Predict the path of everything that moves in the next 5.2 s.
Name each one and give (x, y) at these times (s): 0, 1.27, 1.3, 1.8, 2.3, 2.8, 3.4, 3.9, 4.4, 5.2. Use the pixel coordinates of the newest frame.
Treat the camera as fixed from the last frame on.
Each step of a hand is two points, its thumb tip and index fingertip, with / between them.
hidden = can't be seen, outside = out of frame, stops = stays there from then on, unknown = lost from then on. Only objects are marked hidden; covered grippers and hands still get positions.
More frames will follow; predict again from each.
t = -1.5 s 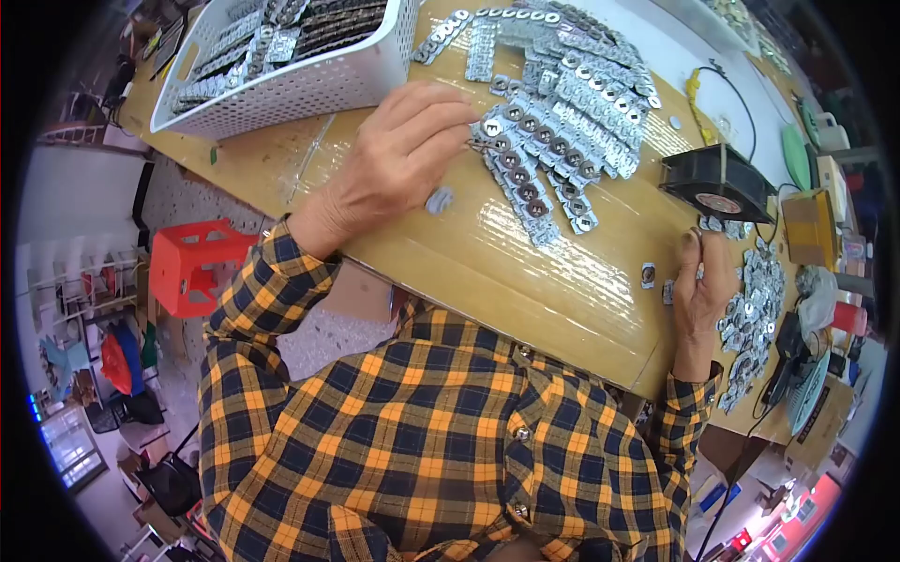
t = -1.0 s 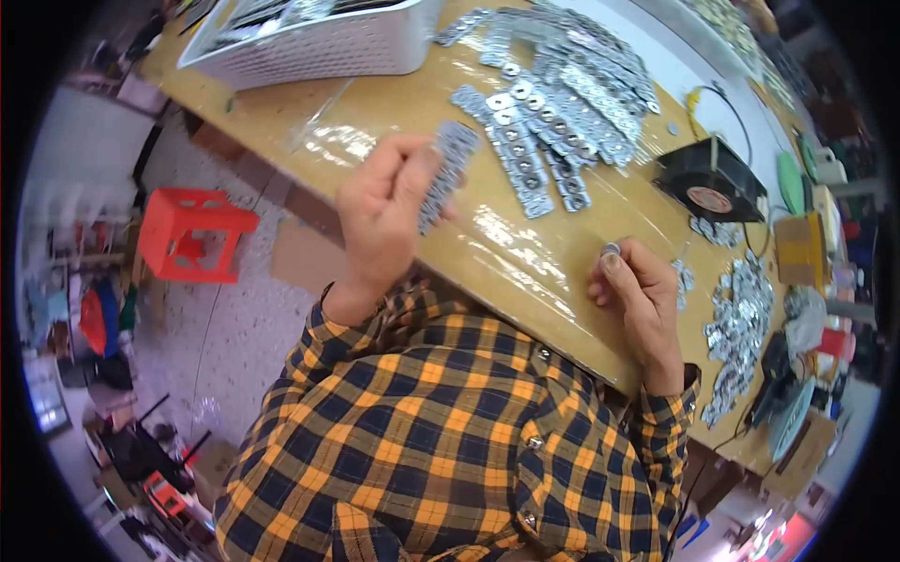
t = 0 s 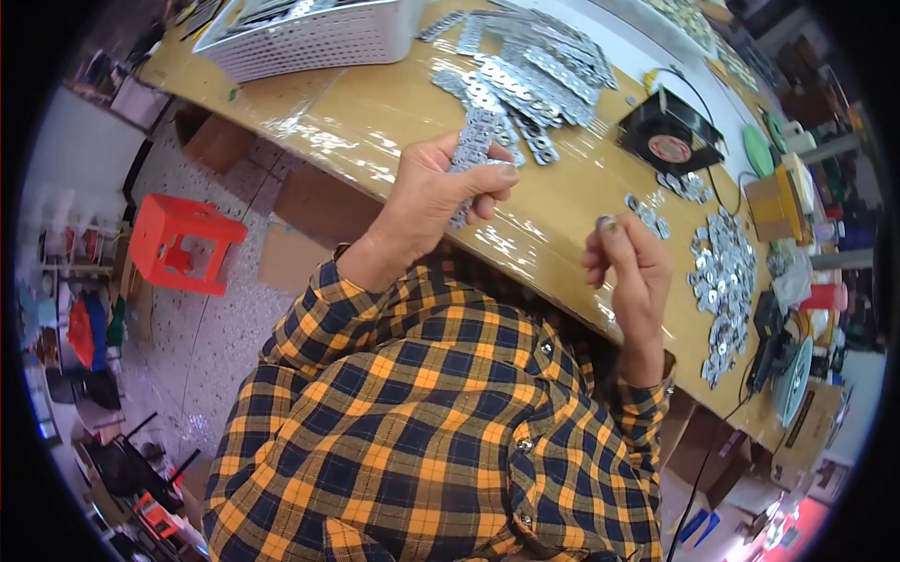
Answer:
strip of small circuit boards: (471, 157) (536, 227) (536, 226) (580, 207) (577, 212) (566, 193) (578, 189) (572, 208) (584, 205) (593, 226)
silver coin cell battery: (606, 222) (591, 249) (592, 249) (607, 228) (611, 248) (607, 246) hidden hidden hidden (628, 246)
left hand: (505, 167)/(506, 164) (567, 248)/(569, 229) (566, 248)/(569, 230) (597, 233)/(594, 225) (597, 229)/(596, 227) (588, 219)/(593, 213) (598, 217)/(606, 217) (594, 233)/(595, 223) (593, 202)/(601, 210) (605, 225)/(608, 234)
right hand: (613, 222)/(595, 244) (590, 254)/(587, 248) (592, 254)/(589, 250) (611, 233)/(608, 234) (615, 251)/(608, 271) (613, 244)/(598, 258) (623, 231)/(609, 261) (626, 226)/(613, 255) (662, 246)/(651, 267) (630, 242)/(623, 264)

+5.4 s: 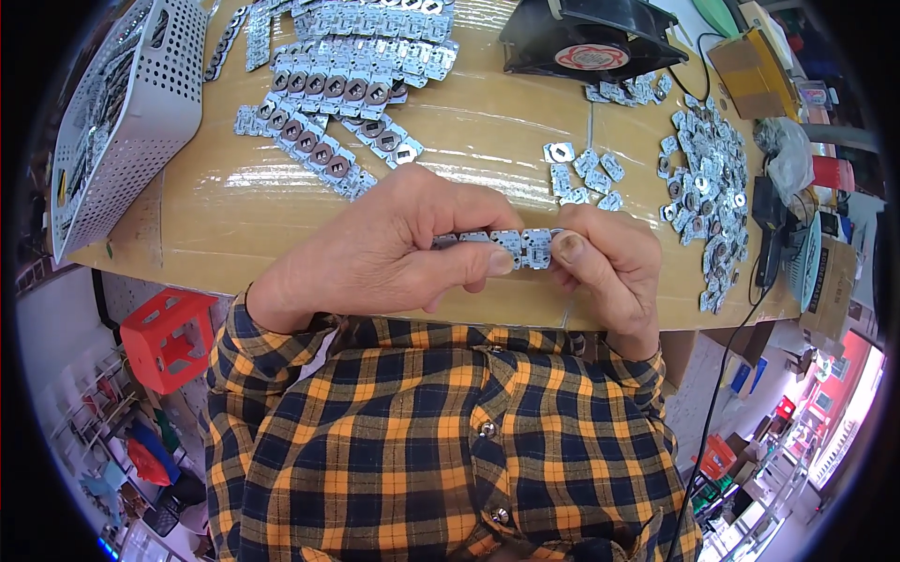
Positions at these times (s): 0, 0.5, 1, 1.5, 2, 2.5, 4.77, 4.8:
strip of small circuit boards: (495, 246) (514, 221) (530, 185) (530, 181) (529, 191) (496, 219) (501, 196) (501, 199)
small single circuit board: hidden (564, 222) (559, 187) (555, 191) (557, 193) hidden hidden hidden
left hand: (505, 254)/(508, 253) (538, 230)/(530, 233) (503, 199)/(522, 170) (499, 196)/(517, 169) (514, 201)/(526, 178) (512, 232)/(518, 224) (493, 198)/(520, 175) (494, 199)/(523, 177)
right hand: (561, 235)/(556, 259) (584, 194)/(573, 241) (580, 175)/(561, 206) (575, 176)/(561, 214) (580, 185)/(572, 205) (562, 223)/(556, 247) (557, 190)/(546, 231) (558, 188)/(548, 229)

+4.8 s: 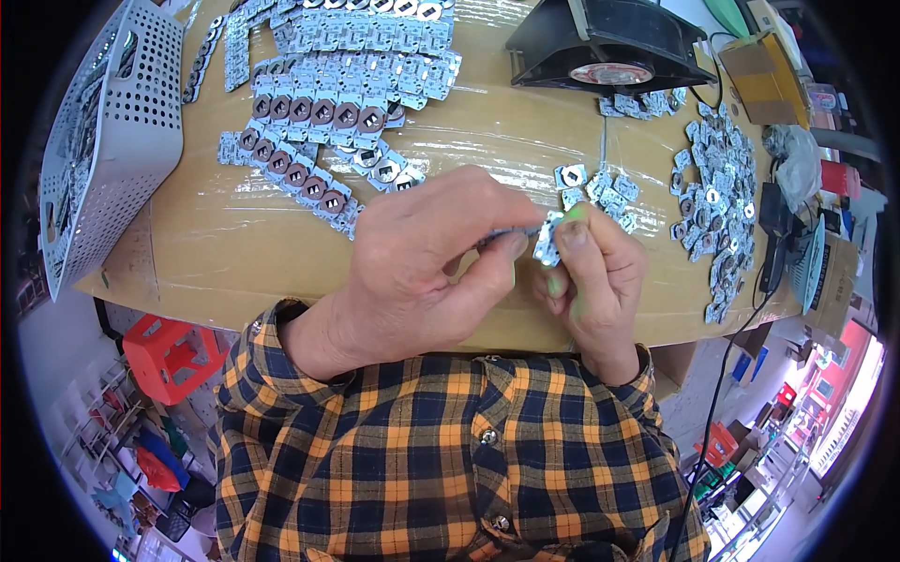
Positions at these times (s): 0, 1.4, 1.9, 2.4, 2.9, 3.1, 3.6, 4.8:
strip of small circuit boards: (509, 232) (496, 241) (501, 221) (518, 219) (522, 231) (503, 211) (518, 230) (510, 215)
silver coin cell battery: hidden (552, 247) hidden hidden hidden (596, 208) (560, 242) hidden
left hand: (502, 235)/(535, 214) (533, 254)/(540, 223) (507, 233)/(534, 194) (498, 225)/(531, 198) (507, 233)/(538, 212) (509, 224)/(522, 187) (527, 237)/(541, 215) (505, 225)/(525, 196)
right hand: (570, 217)/(557, 259) (550, 243)/(545, 264) (586, 212)/(566, 255) (579, 214)/(558, 257) (583, 215)/(566, 256) (606, 209)/(601, 234) (552, 241)/(549, 251) (576, 213)/(559, 255)

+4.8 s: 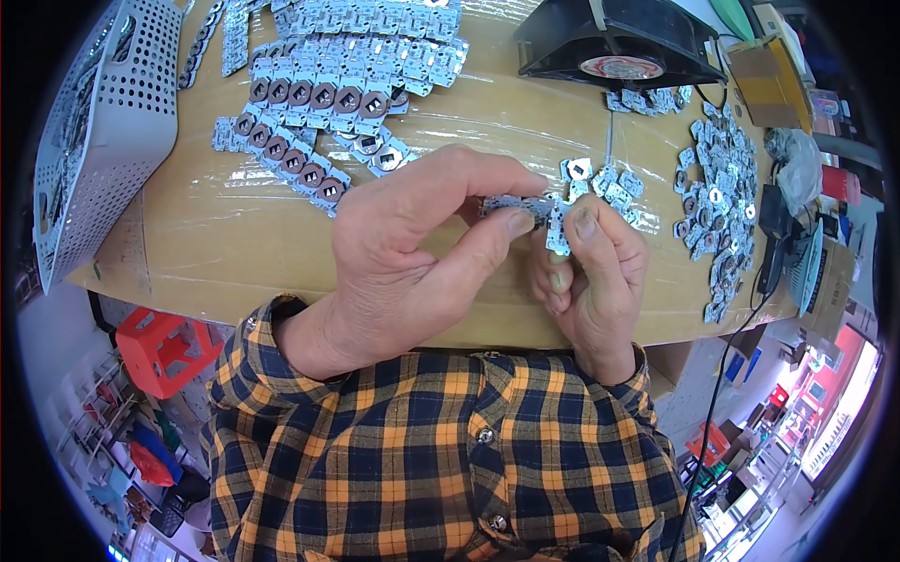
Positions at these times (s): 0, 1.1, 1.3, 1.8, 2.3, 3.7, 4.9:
strip of small circuit boards: (517, 207) (544, 245) (542, 247) (537, 225) (540, 224) hidden hidden
strip of small circuit boards: (300, 164) (300, 164) (300, 164) (300, 164) (300, 164) (300, 164) (333, 188)
left hand: (513, 216)/(536, 187) (537, 237)/(540, 208) (533, 236)/(532, 219) (516, 234)/(529, 213) (516, 224)/(529, 208) (536, 255)/(537, 214) (301, 198)/(321, 165)
right hand: (584, 206)/(565, 250) (576, 240)/(559, 259) (577, 230)/(551, 266) (587, 219)/(557, 250) (579, 218)/(562, 257) (588, 212)/(558, 263) (654, 202)/(608, 187)

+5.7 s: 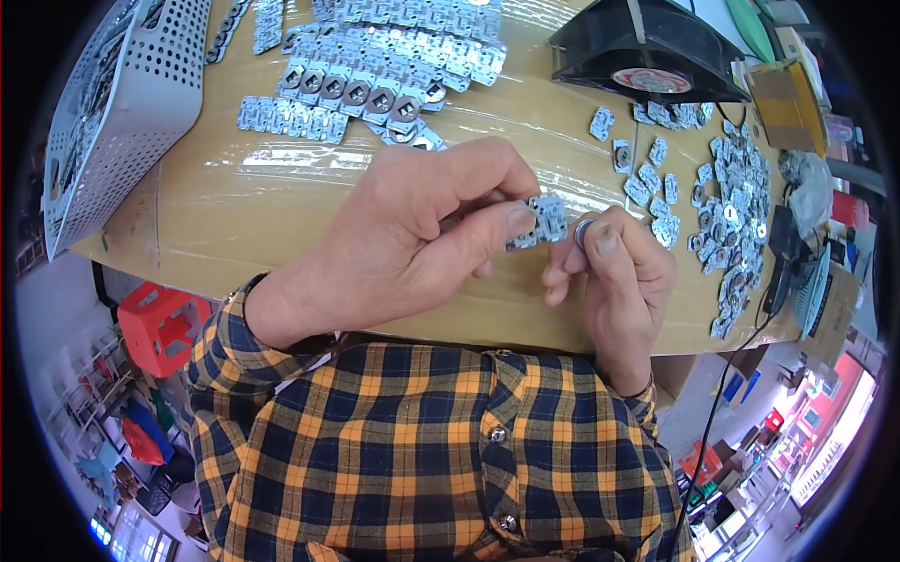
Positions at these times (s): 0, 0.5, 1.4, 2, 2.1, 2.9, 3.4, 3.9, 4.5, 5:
strip of small circuit boards: (523, 223) (498, 261) (512, 249) (555, 216) (552, 214) (531, 221) (519, 225) (519, 265) (550, 221) (535, 234)
silver coin cell battery: (585, 233) (555, 281) hidden hidden hidden hidden (608, 236) hidden hidden hidden
small single circuit board: hidden hidden (582, 249) (572, 235) (579, 233) (572, 231) (563, 198) stops
left hand: (520, 218)/(525, 207) (508, 272)/(507, 263) (548, 242)/(533, 239) (512, 212)/(561, 190) (514, 212)/(559, 189) (517, 222)/(550, 213) (529, 227)/(553, 202) (542, 272)/(549, 251) (528, 245)/(560, 218) (520, 246)/(552, 224)
right hand: (606, 226)/(569, 249) (559, 274)/(557, 300) (605, 226)/(577, 271) (591, 222)/(570, 253) (595, 224)/(574, 248) (593, 218)/(570, 253) (611, 235)/(606, 249) (573, 261)/(559, 285) (609, 226)/(577, 247) (605, 225)/(582, 255)

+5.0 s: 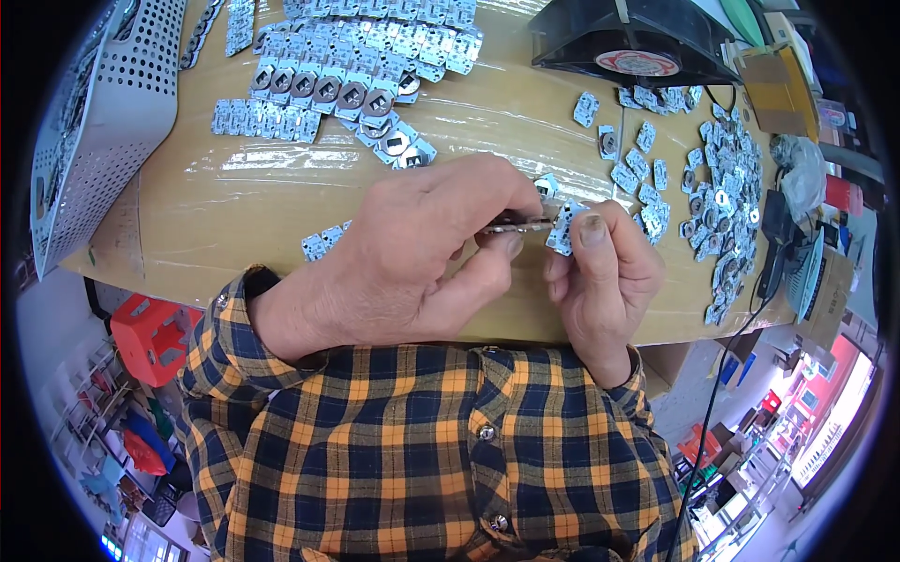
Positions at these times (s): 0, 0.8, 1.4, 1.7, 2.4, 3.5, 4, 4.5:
strip of small circuit boards: (515, 226) (538, 211) (495, 222) (492, 221) (500, 239) (539, 220) (528, 217) (515, 214)
silver coin cell battery: hidden hidden (622, 215) (597, 195) (557, 256) hidden hidden (618, 213)
small single circuit board: (565, 228) (557, 229) (603, 217) (581, 205) (581, 205) hidden hidden hidden
small single circuit board: hidden hidden hidden hidden hidden (552, 229) (562, 231) (573, 220)
left hand: (500, 239)/(533, 214) (497, 218)/(530, 197) (519, 235)/(533, 213) (525, 236)/(532, 218) (532, 260)/(533, 246) (499, 220)/(537, 202) (506, 231)/(545, 216) (523, 222)/(545, 189)
right hand: (590, 213)/(567, 245) (581, 211)/(560, 245) (623, 220)/(621, 231) (602, 204)/(610, 221) (548, 258)/(556, 260) (569, 215)/(556, 250) (583, 216)/(569, 253) (623, 215)/(616, 235)

